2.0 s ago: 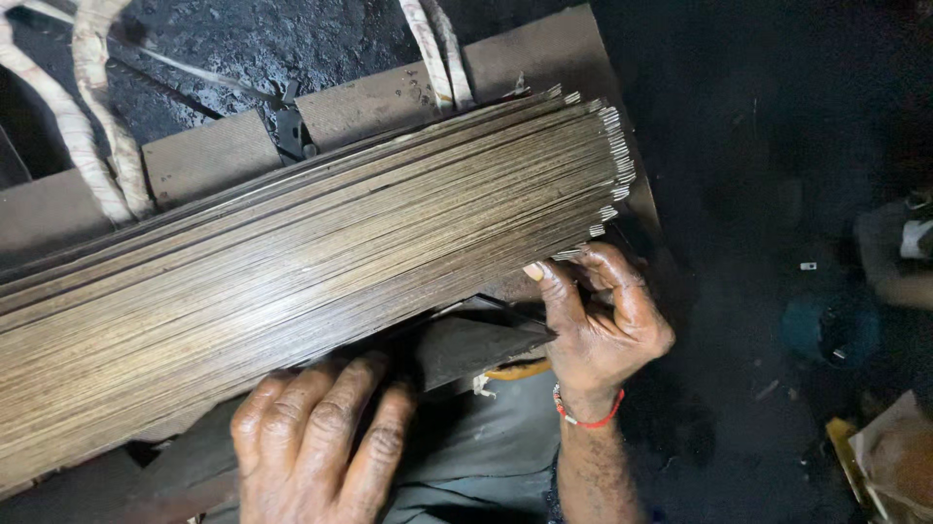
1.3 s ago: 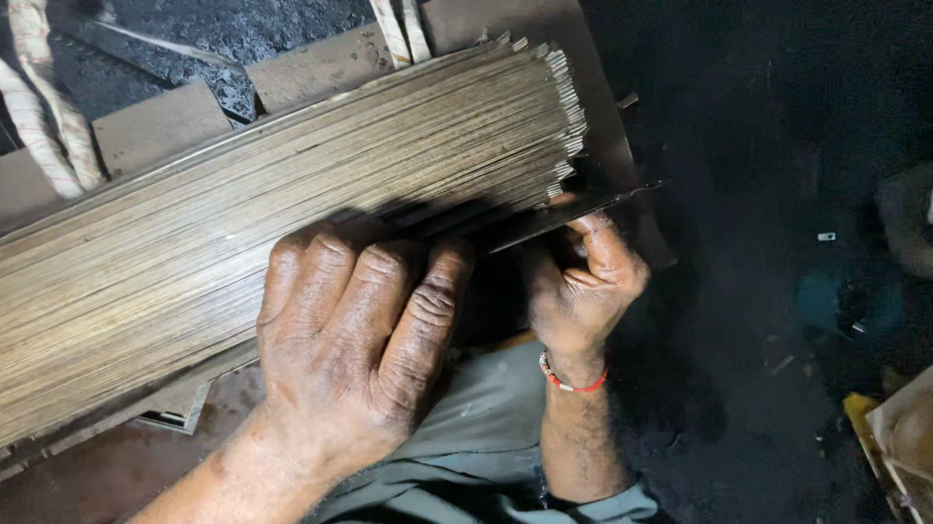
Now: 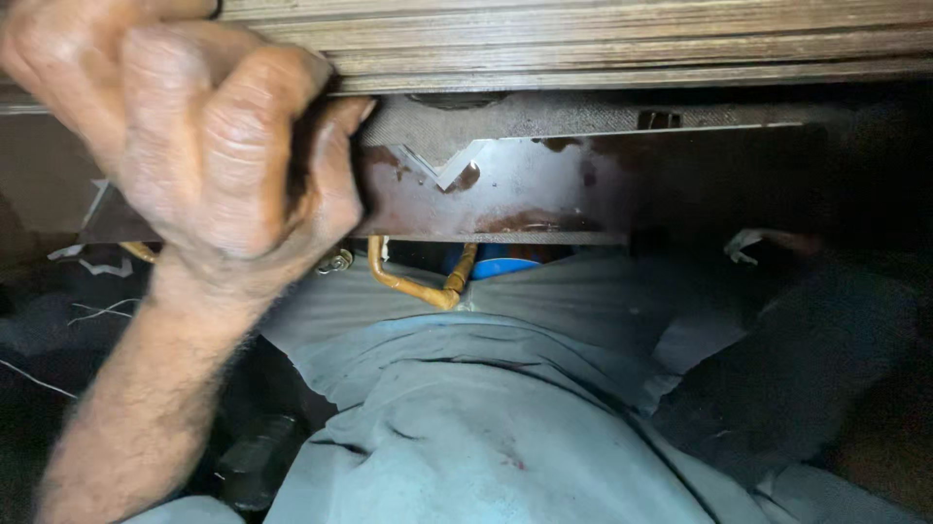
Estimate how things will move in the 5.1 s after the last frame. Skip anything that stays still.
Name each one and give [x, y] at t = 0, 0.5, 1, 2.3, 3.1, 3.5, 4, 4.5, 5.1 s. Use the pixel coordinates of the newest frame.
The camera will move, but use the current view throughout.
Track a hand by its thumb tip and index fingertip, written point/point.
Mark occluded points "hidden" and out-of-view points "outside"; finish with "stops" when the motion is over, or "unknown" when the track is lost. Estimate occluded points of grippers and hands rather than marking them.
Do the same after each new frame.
thin notched steel strip: [452, 89] [457, 104] [459, 97] [476, 95] hidden hidden hidden hidden hidden
brown notched steel strip: [445, 211] [445, 211] [445, 211] [445, 211] [445, 211] [407, 211] [404, 217] [348, 241] [153, 223]
left hand: [338, 138]/[297, 108] [368, 137]/[288, 113] [395, 123]/[307, 114] [306, 125]/[279, 145] [215, 123]/[179, 164] [369, 244]/[356, 123] [359, 264]/[310, 173] [86, 264]/[58, 246] [17, 245]/[20, 219]

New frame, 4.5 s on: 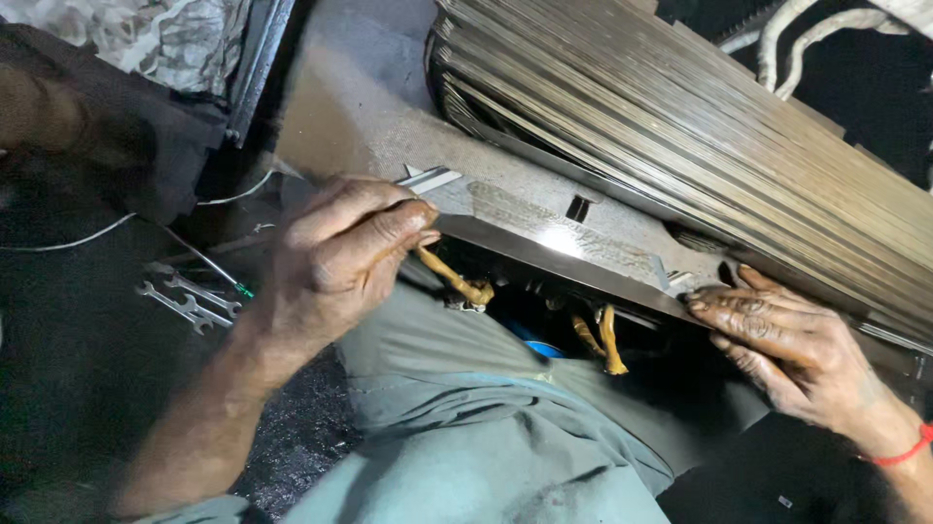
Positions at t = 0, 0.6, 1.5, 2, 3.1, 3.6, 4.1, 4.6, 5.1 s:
brown notched steel strip: [663, 301] [709, 265] [731, 188] [743, 187] [755, 233] [716, 235] [699, 232] [678, 239] [670, 249]
left hand: [439, 236]/[439, 214] [398, 196]/[403, 176] [451, 176]/[408, 71] [450, 170]/[403, 144] [426, 73]/[418, 57] [411, 63]/[417, 54] [406, 129]/[411, 124] [407, 168]/[407, 159] [402, 168]/[400, 159]
right hand: [728, 353]/[710, 313] [584, 273]/[558, 226] [560, 201]/[539, 153] [562, 160]/[547, 122] [593, 181]/[604, 149] [756, 289]/[799, 293] [774, 275]/[834, 288] [763, 286]/[821, 305] [755, 281]/[800, 302]

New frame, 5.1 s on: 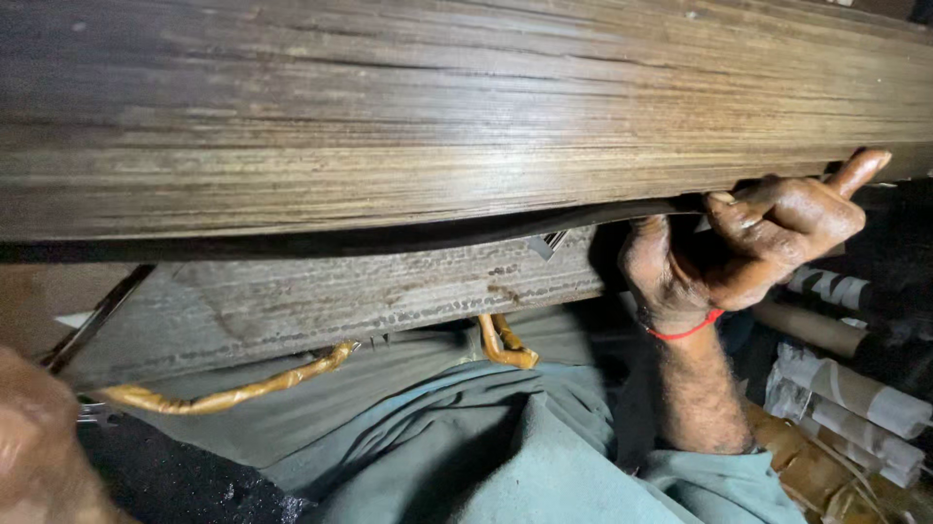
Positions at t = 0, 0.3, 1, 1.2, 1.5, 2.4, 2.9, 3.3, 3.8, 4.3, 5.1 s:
brown notched steel strip: [532, 223] [535, 206] [540, 209] [544, 209] [545, 206] [553, 204] hidden hidden hidden hidden hidden
grey notched steel strip: [542, 277] [542, 277] [542, 277] [542, 277] [542, 277] [542, 277] [542, 277] [564, 286] [588, 348] [601, 287] [706, 210]
left hand: [91, 286]/[85, 267] [80, 277]/[70, 256] [285, 253]/[217, 251] [305, 250]/[239, 242] [302, 252]/[241, 269] [241, 247]/[248, 225] [499, 352]/[531, 279] [495, 324]/[531, 256] [527, 397]/[560, 322] [520, 306]/[570, 247] [747, 259]/[767, 244]
right hand: [648, 208]/[704, 216] [684, 218]/[722, 209] [721, 205]/[721, 211] [712, 213]/[718, 220] [718, 227]/[740, 226] [739, 216]/[745, 208] [586, 307]/[573, 230] [589, 302]/[598, 246] [639, 338]/[656, 294] [808, 252]/[823, 245] [797, 187]/[831, 180]

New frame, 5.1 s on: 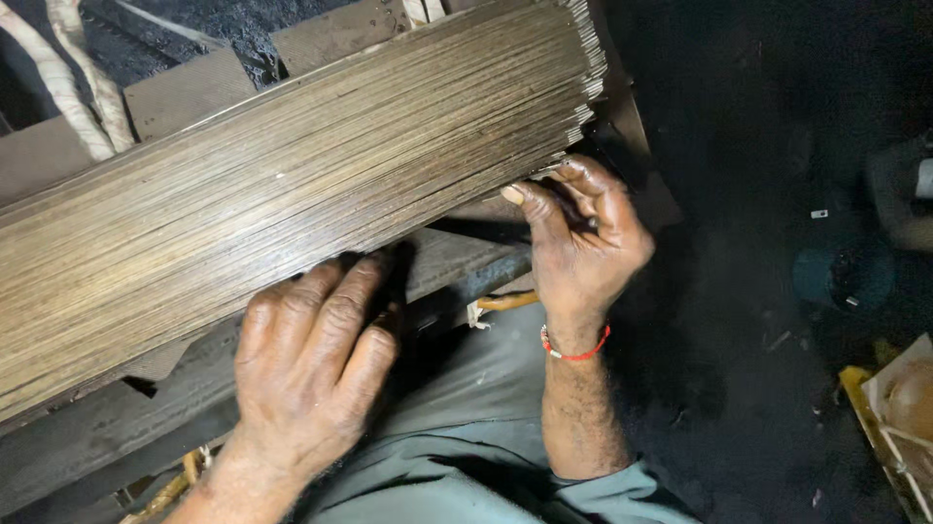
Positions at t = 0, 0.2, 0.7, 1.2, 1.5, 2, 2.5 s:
grey notched steel strip: [131, 357] [137, 354] [146, 348] [145, 349] [163, 348] [199, 330] [185, 340]
left hand: [387, 323]/[384, 305] [403, 322]/[385, 326] [412, 337]/[396, 340] [409, 337]/[389, 343] [401, 312]/[381, 340] [390, 318]/[369, 347] [397, 281]/[399, 211]
right hand: [522, 187]/[559, 162] [522, 196]/[560, 169] [522, 197]/[560, 173] [528, 191]/[562, 179] [530, 202]/[566, 177] [527, 206]/[560, 185] [524, 196]/[548, 170]

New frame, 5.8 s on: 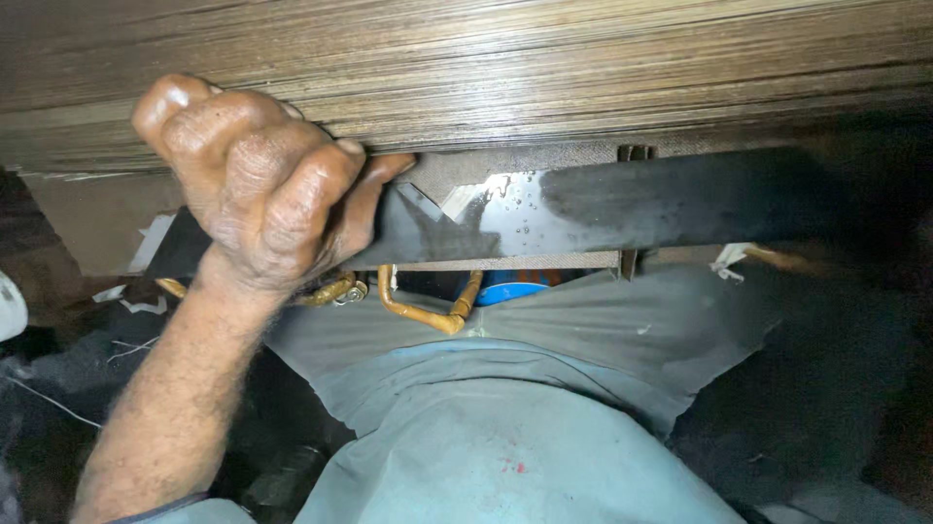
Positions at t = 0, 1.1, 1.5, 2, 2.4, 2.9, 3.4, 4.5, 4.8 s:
black notched steel strip: [452, 237] [452, 237] [452, 237] [452, 237] [441, 234] [410, 430] [444, 291] [409, 240] [321, 287]
left hand: [409, 198]/[361, 162] [350, 174]/[318, 183] [311, 169]/[289, 210] [374, 285]/[351, 238] [345, 274]/[332, 198] [296, 453]/[271, 384] [121, 340]/[110, 325] [133, 269]/[109, 259] [136, 255]/[98, 229]
right hand: [828, 170]/[865, 160] [834, 148]/[891, 142] [831, 118]/[911, 148] [531, 293]/[508, 215] [529, 275]/[490, 200] [511, 460]/[440, 404] [593, 284]/[556, 250] [570, 247]/[532, 192] [291, 250]/[210, 218]

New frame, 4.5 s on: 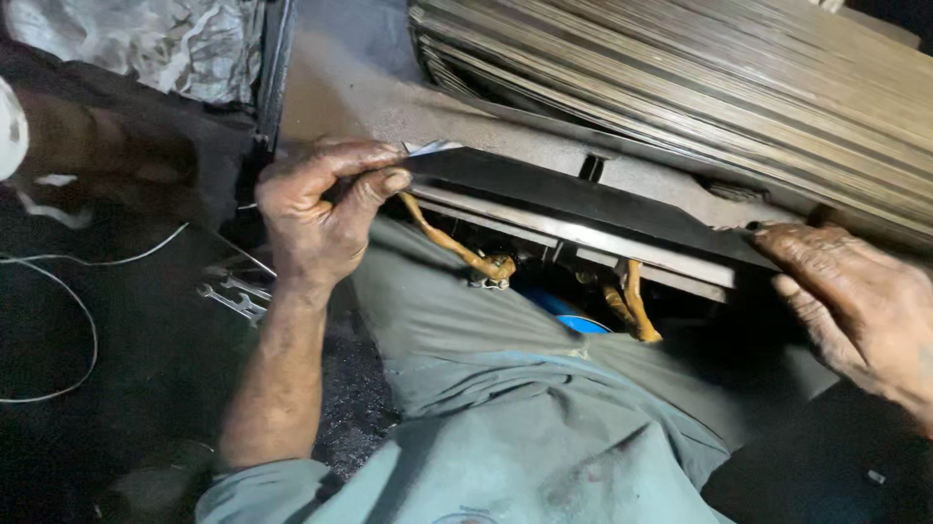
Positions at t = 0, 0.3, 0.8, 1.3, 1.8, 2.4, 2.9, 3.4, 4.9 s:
black notched steel strip: [707, 242] [741, 252] [728, 134] [740, 133] [710, 133] [718, 189] [711, 185] [710, 173] hidden
left hand: [403, 172]/[386, 153] [448, 162]/[425, 122] [453, 174]/[361, 43] [459, 173]/[384, 59] [425, 139]/[358, 43] [410, 74]/[388, 49] [388, 101]/[381, 94] [491, 110]/[511, 89] [567, 247]/[605, 181]
right hand: [771, 289]/[770, 240] [597, 214]/[564, 160] [594, 129]/[603, 99] [570, 120]/[581, 87] [518, 95]/[505, 54] [782, 224]/[848, 228] [803, 234]/[886, 250] [840, 260]/[875, 245] [715, 295]/[716, 227]

